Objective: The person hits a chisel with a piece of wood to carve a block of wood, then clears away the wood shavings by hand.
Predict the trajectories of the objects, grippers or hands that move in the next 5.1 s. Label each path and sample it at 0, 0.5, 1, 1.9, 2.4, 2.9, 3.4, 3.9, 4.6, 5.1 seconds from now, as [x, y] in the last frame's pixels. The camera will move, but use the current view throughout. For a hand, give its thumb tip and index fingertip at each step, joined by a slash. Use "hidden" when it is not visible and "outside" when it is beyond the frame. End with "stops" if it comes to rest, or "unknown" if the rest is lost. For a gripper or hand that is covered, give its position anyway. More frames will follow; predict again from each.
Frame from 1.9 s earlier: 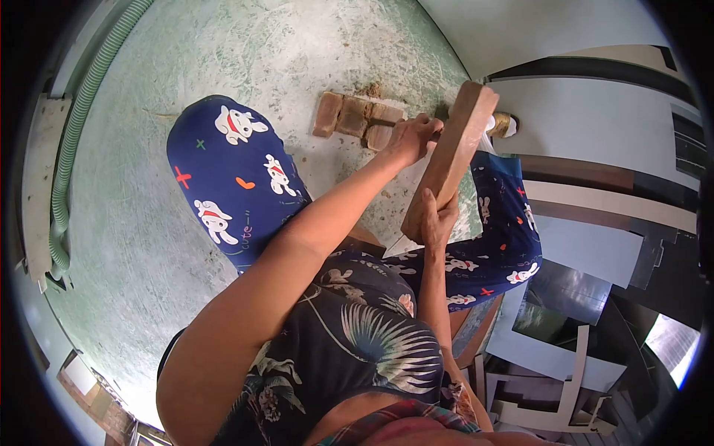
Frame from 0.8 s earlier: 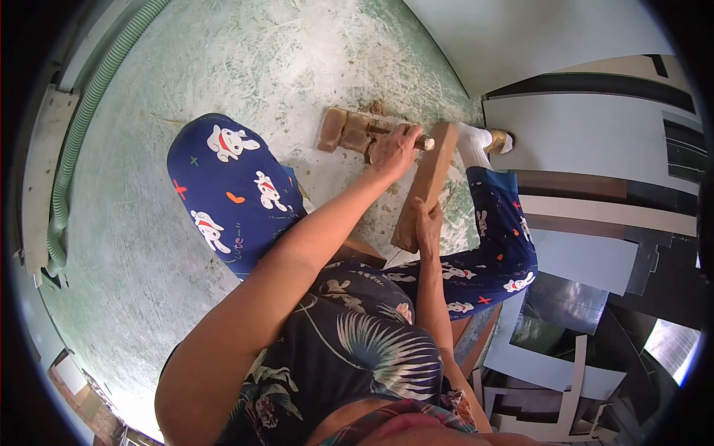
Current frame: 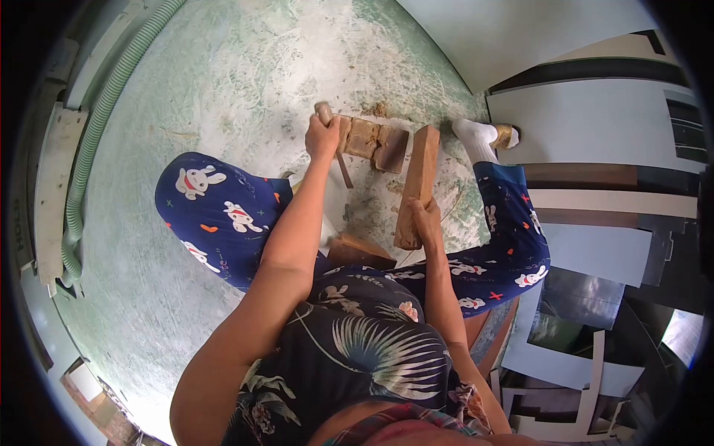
wooden-handled chisel: [332, 143] [326, 182] stops
left hand: [339, 117]/[319, 119] [325, 164]/[302, 153] [349, 121]/[354, 111] [372, 148]/[376, 127] [370, 152]/[372, 138] [371, 149]/[374, 134] [370, 152]/[372, 135] [369, 152]/[372, 134] [368, 156]/[372, 139] [369, 161]/[373, 144]

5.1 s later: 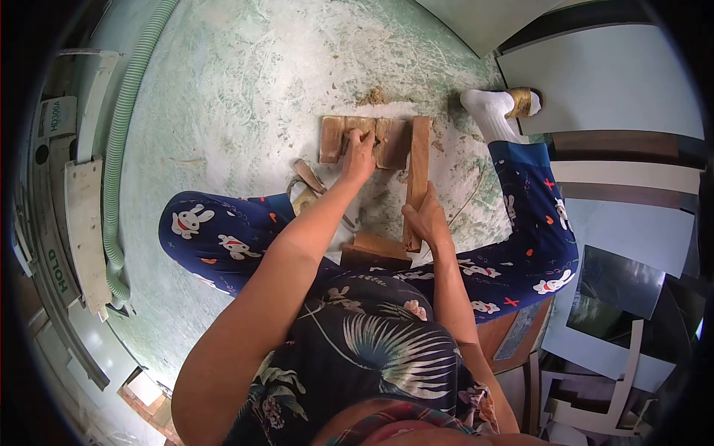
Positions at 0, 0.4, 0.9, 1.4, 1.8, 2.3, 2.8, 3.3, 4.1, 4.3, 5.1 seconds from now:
wooden-handled chisel: [321, 191] [321, 191] [321, 191] [321, 191] [321, 191] [321, 191] [321, 191] [321, 191] [316, 196] [317, 196] [314, 157]
left hand: [370, 155]/[371, 136] [368, 138]/[369, 133] [372, 122]/[373, 118] [370, 116]/[369, 116] [366, 110]/[362, 105] [365, 150]/[367, 131] [365, 163]/[373, 148] [357, 167]/[366, 151] [313, 168]/[295, 168] [320, 166]/[307, 170] [324, 130]/[319, 130]

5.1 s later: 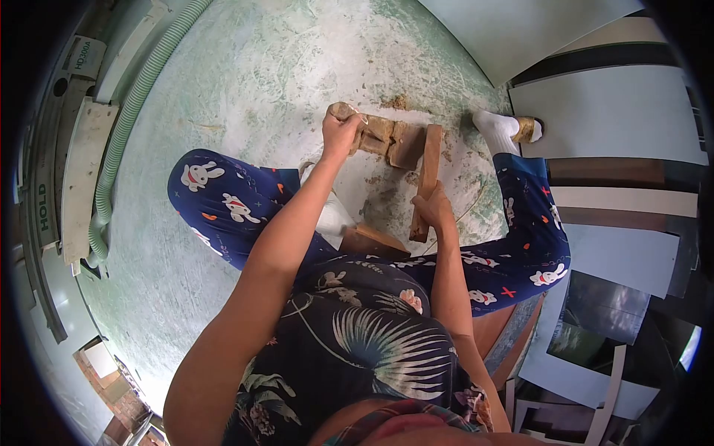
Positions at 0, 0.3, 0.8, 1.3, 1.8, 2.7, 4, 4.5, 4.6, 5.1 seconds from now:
long wooden striking stick: [427, 181] [428, 182] [428, 183] [428, 159] [357, 112] [371, 99] [350, 117] [361, 101] [373, 82] [362, 94]
left hand: [359, 111]/[354, 110] [362, 119]/[355, 113] [368, 123]/[361, 116] [371, 119]/[366, 112] [375, 121]/[367, 113] [371, 117]/[366, 110] [373, 112]/[366, 106] [379, 124]/[373, 113] [376, 118]/[371, 112] [375, 118]/[369, 119]
right hand: [416, 199]/[437, 183] [414, 200]/[438, 182] [414, 203]/[439, 184] [426, 192]/[442, 160] [390, 160]/[394, 119] [394, 160]/[406, 118] [385, 163]/[388, 121] [393, 154]/[401, 116] [396, 144]/[409, 104] [389, 157]/[399, 111]

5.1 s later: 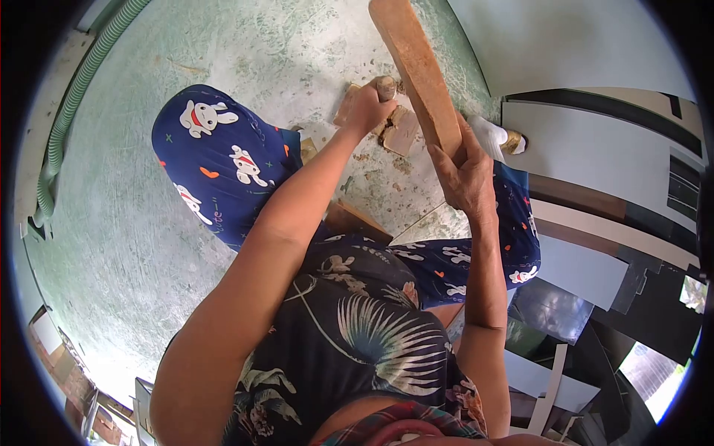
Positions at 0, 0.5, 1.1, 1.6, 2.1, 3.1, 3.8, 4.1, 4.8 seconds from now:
long wooden striking stick: [424, 80] [400, 79] [425, 82] [421, 81] [415, 80] [426, 89] [386, 99] [399, 101] [418, 88]
right hand: [434, 150]/[454, 109] [420, 148]/[437, 105] [433, 148]/[453, 108] [429, 145]/[449, 106] [426, 145]/[445, 106] [434, 148]/[451, 109] [415, 158]/[427, 120] [420, 159]/[434, 124] [431, 153]/[446, 120]

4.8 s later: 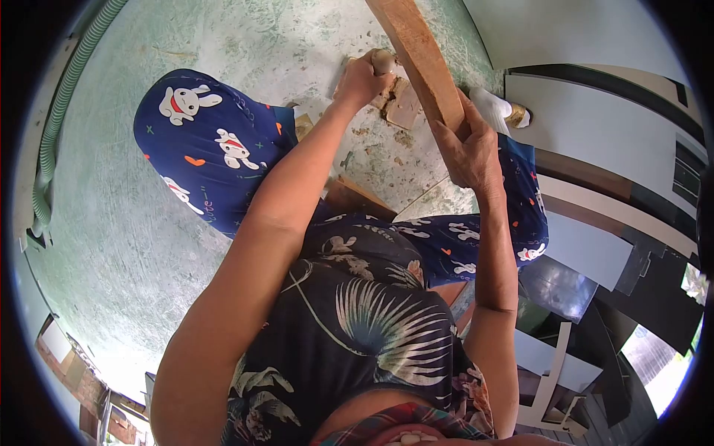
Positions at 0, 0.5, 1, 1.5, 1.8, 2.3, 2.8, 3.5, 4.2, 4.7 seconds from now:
long wooden striking stick: [421, 56] [419, 55] [412, 55] [396, 70] [400, 75] [430, 68] [430, 65] [440, 66] [410, 68] [416, 69]
left hand: [391, 74]/[383, 68] [392, 76]/[384, 70] [392, 78]/[386, 71] [395, 76]/[389, 66] [391, 82]/[388, 71] [396, 77]/[384, 74] [395, 81]/[381, 83] [393, 84]/[384, 79] [391, 85]/[387, 75] [395, 82]/[389, 72]
right hand: [436, 126]/[452, 90] [435, 125]/[452, 90] [426, 123]/[446, 78] [426, 127]/[440, 89] [427, 135]/[437, 99] [440, 133]/[458, 93] [439, 132]/[457, 90] [444, 136]/[465, 94] [427, 139]/[443, 96] [429, 140]/[444, 104]

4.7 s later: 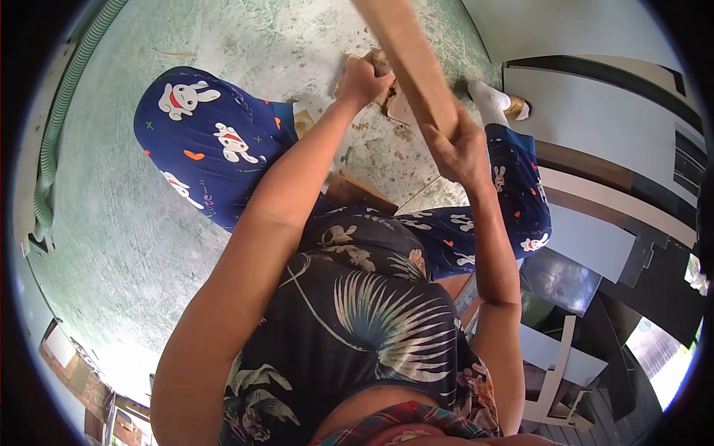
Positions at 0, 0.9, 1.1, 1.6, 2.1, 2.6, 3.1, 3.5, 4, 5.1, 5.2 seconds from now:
long wooden striking stick: [413, 60] [436, 59] [435, 60] [461, 55] [448, 61] [446, 62] [435, 58] [440, 61] [432, 61] [467, 67] [462, 72]
wooden-handled chisel: [379, 69] [381, 66] [382, 69] [389, 68] [392, 68] [389, 67] [388, 64] [389, 65] [395, 65] [382, 59] [380, 58]
left hand: [393, 75]/[386, 65] [390, 73]/[382, 73] [395, 75]/[383, 70] [400, 74]/[395, 62] [404, 74]/[392, 73] [403, 75]/[397, 60] [401, 71]/[393, 64] [400, 73]/[395, 61] [406, 73]/[400, 60] [390, 68]/[383, 68] [390, 67]/[385, 64]
right hand: [428, 130]/[441, 94] [444, 129]/[461, 92] [443, 129]/[461, 93] [457, 118]/[481, 80] [449, 126]/[468, 88] [450, 128]/[470, 89] [444, 127]/[461, 91] [446, 125]/[465, 88] [440, 122]/[458, 89] [460, 125]/[483, 93] [458, 130]/[479, 97]

